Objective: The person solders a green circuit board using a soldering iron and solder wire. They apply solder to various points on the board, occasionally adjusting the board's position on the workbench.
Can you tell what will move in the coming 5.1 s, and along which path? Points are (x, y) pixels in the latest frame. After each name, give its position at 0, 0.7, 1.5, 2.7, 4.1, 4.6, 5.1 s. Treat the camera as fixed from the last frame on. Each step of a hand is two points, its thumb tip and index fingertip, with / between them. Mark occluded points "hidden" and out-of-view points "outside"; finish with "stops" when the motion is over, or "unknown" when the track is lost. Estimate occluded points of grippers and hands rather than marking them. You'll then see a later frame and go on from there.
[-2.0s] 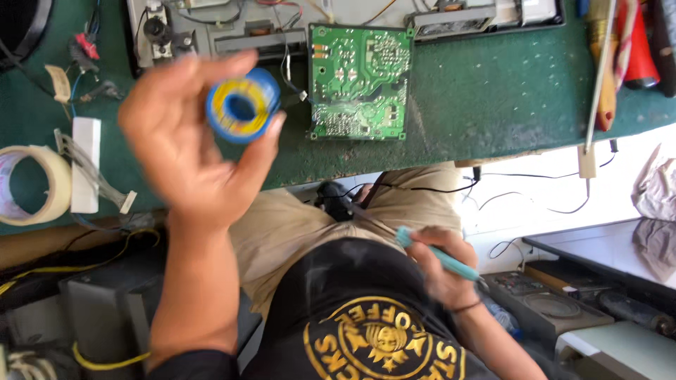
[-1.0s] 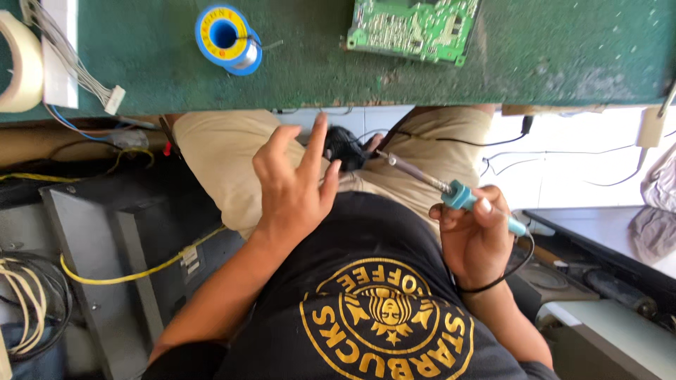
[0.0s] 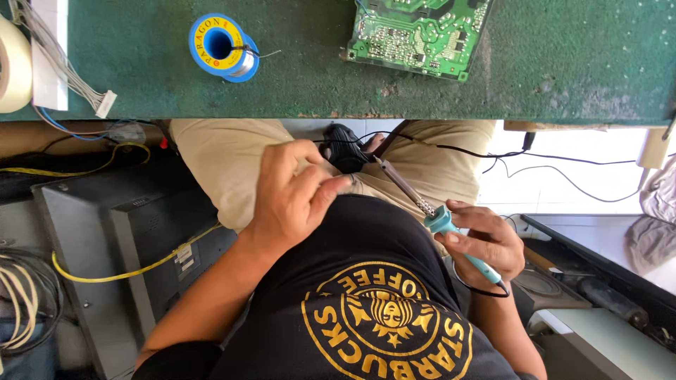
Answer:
blue solder wire spool with yellow label: (223, 47) (223, 47) (223, 47) (223, 47) (399, 227) (396, 197) (206, 61)
soldering iron with teal handle: (439, 221) (438, 222) (432, 223) (484, 228) (487, 211) (483, 198) (632, 129)
left hand: (346, 181)/(327, 184) (361, 187)/(329, 196) (340, 170)/(360, 151) (361, 173)/(349, 173) (415, 249)/(423, 202) (416, 210)/(422, 170) (249, 47)/(209, 14)
right hand: (435, 237)/(447, 243) (444, 239)/(439, 247) (457, 251)/(430, 250) (505, 246)/(506, 235) (432, 249)/(480, 241) (473, 232)/(462, 202) (631, 190)/(625, 174)

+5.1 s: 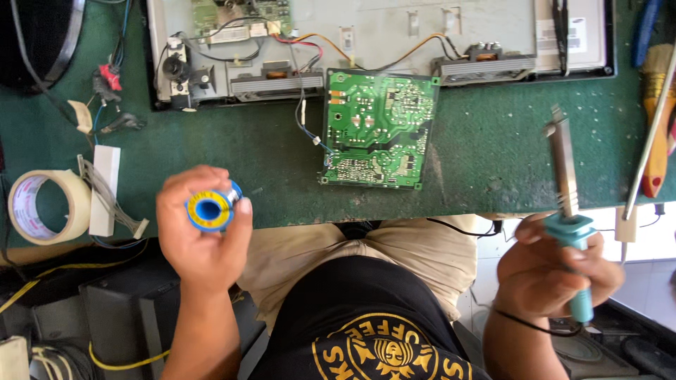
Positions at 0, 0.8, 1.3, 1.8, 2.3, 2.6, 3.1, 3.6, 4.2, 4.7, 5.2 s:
blue solder wire spool with yellow label: (212, 207) (228, 186) (229, 182) (232, 169) (228, 162) stops
soldering iron with teal handle: (569, 227) (617, 174) (615, 164) (614, 162) (609, 154) (607, 154) (606, 155) (601, 142) (502, 105) (511, 118) (521, 126)
green circuit board: (378, 129) (378, 129) (378, 129) (378, 129) (378, 129) (378, 129) (378, 129) (378, 129) (378, 129) (383, 125) (389, 140)
left hand: (240, 200)/(213, 185) (243, 175)/(217, 154) (248, 162)/(222, 151) (251, 152)/(235, 143) (249, 159)/(240, 155) (249, 166)/(248, 162) (253, 174)/(256, 172) (257, 172)/(243, 174) (323, 195)/(315, 182) (324, 200)/(308, 193) (328, 191)/(314, 190)
right hand: (576, 285)/(575, 265) (624, 223)/(623, 192) (617, 214)/(614, 192) (617, 212)/(610, 193) (608, 199)/(602, 184) (605, 200)/(601, 183) (609, 201)/(602, 187) (582, 177)/(584, 169) (539, 154)/(516, 122) (547, 169)/(525, 143) (553, 172)/(524, 129)

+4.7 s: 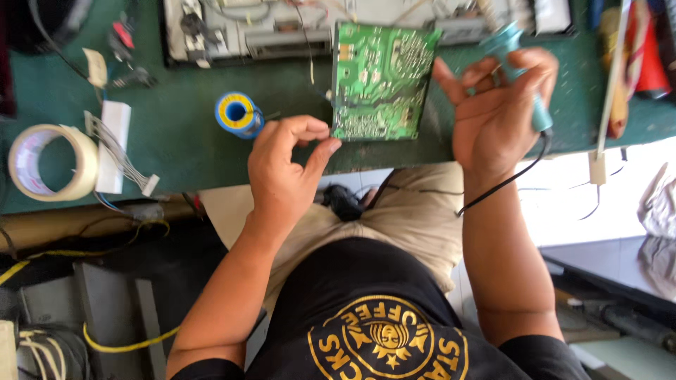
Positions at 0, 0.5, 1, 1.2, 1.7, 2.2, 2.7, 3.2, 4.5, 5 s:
soldering iron with teal handle: (503, 40) (510, 53) (516, 65) (516, 62) (513, 61) (509, 61) (509, 62) (508, 62) (497, 67) (474, 71)
green circuit board: (382, 82) (386, 101) (389, 95) (390, 94) (392, 93) (393, 94) (394, 95) (394, 95) (391, 98) (388, 97)
left hand: (336, 139)/(322, 131) (338, 133)/(327, 129) (341, 134)/(328, 128) (341, 133)/(333, 126) (343, 134)/(338, 124) (343, 134)/(337, 123) (344, 134)/(334, 122) (345, 134)/(339, 119) (343, 139)/(330, 125) (329, 124)/(331, 119)
right hand: (536, 77)/(515, 65) (537, 101)/(509, 69) (538, 100)/(502, 79) (541, 103)/(516, 75) (537, 100)/(502, 81) (534, 101)/(501, 81) (535, 102)/(501, 82) (534, 100)/(498, 84) (529, 110)/(506, 86) (502, 118)/(478, 98)

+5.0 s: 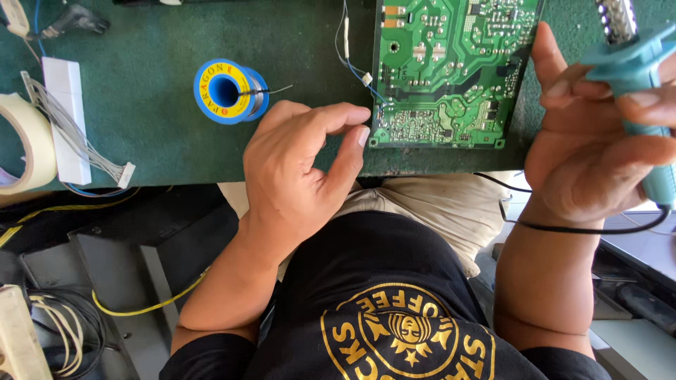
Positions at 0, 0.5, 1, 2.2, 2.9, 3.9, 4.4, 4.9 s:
soldering iron with teal handle: (632, 58) (627, 67) (619, 68) (614, 63) stops
green circuit board: (453, 68) (462, 53) (464, 49) (467, 52) (470, 55) (468, 58) stops
left hand: (360, 126)/(363, 118) (368, 112)/(371, 109) (372, 112)/(373, 107) (378, 111)/(373, 108) (374, 126)/(376, 116) (374, 116)/(374, 116) (374, 117)/(371, 117) (370, 113)/(369, 113)
right hand: (659, 156)/(621, 108) (664, 164)/(624, 119) (666, 163)/(622, 122) (658, 160)/(620, 121) (662, 156)/(628, 114) (658, 156)/(620, 117) stops

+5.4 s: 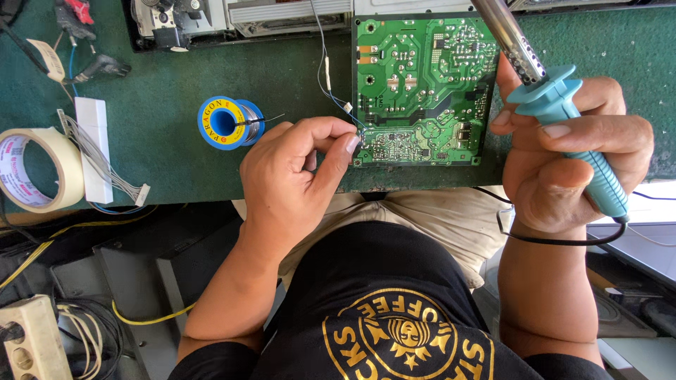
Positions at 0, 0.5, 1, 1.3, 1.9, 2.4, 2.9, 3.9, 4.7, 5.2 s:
soldering iron with teal handle: (545, 92) (546, 92) (544, 94) (543, 96) (538, 96) (536, 98) (535, 97) (536, 98) (538, 101) (529, 100)
green circuit board: (424, 91) (424, 92) (425, 93) (427, 95) (428, 98) (427, 100) (429, 99) (429, 101) (422, 111) (417, 114)
left hand: (350, 138)/(348, 134) (345, 143)/(348, 139) (350, 141)/(352, 146) (349, 140)/(349, 147) (348, 143)/(352, 148) (349, 144)/(351, 149) (350, 143)/(352, 151) (353, 138)/(346, 151) (342, 158)/(352, 151) (340, 155)/(349, 152)
right hand: (581, 174)/(561, 135) (584, 174)/(561, 135) (575, 177)/(557, 138) (577, 178)/(555, 141) (572, 179)/(551, 138) (570, 179)/(546, 138) (566, 177)/(541, 140) (566, 177)/(544, 140) (562, 181)/(542, 143) (554, 178)/(541, 140)

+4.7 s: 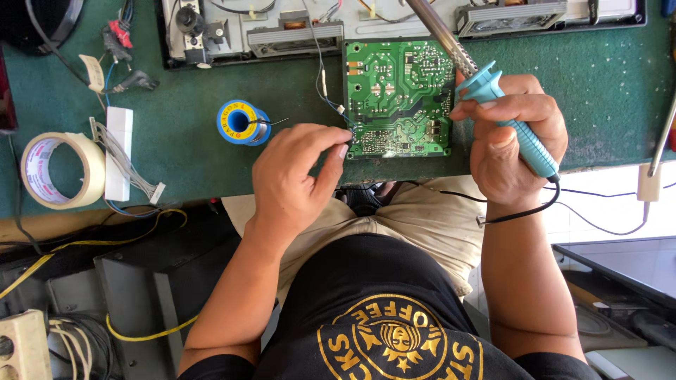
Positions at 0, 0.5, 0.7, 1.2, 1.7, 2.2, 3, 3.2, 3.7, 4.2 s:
soldering iron with teal handle: (481, 83) (474, 84) (475, 84) (472, 85) (468, 88) (490, 75) (496, 80) (497, 79) (521, 81) (531, 80)
green circuit board: (400, 98) (396, 101) (396, 101) (394, 102) (394, 98) (389, 88) (390, 87) (390, 86) (394, 93) (398, 90)
left hand: (339, 143)/(347, 137) (337, 142)/(345, 138) (338, 143)/(346, 139) (337, 142)/(340, 142) (339, 143)/(343, 141) (351, 151)/(338, 134) (349, 146)/(336, 128) (349, 145)/(336, 129) (349, 149)/(337, 128) (353, 154)/(332, 134)
right hand: (503, 136)/(490, 118) (498, 135)/(489, 116) (497, 135)/(488, 116) (494, 138)/(483, 118) (491, 141)/(481, 122) (522, 125)/(510, 107) (533, 126)/(511, 113) (531, 127)/(510, 111) (565, 137)/(534, 98) (560, 127)/(508, 105)

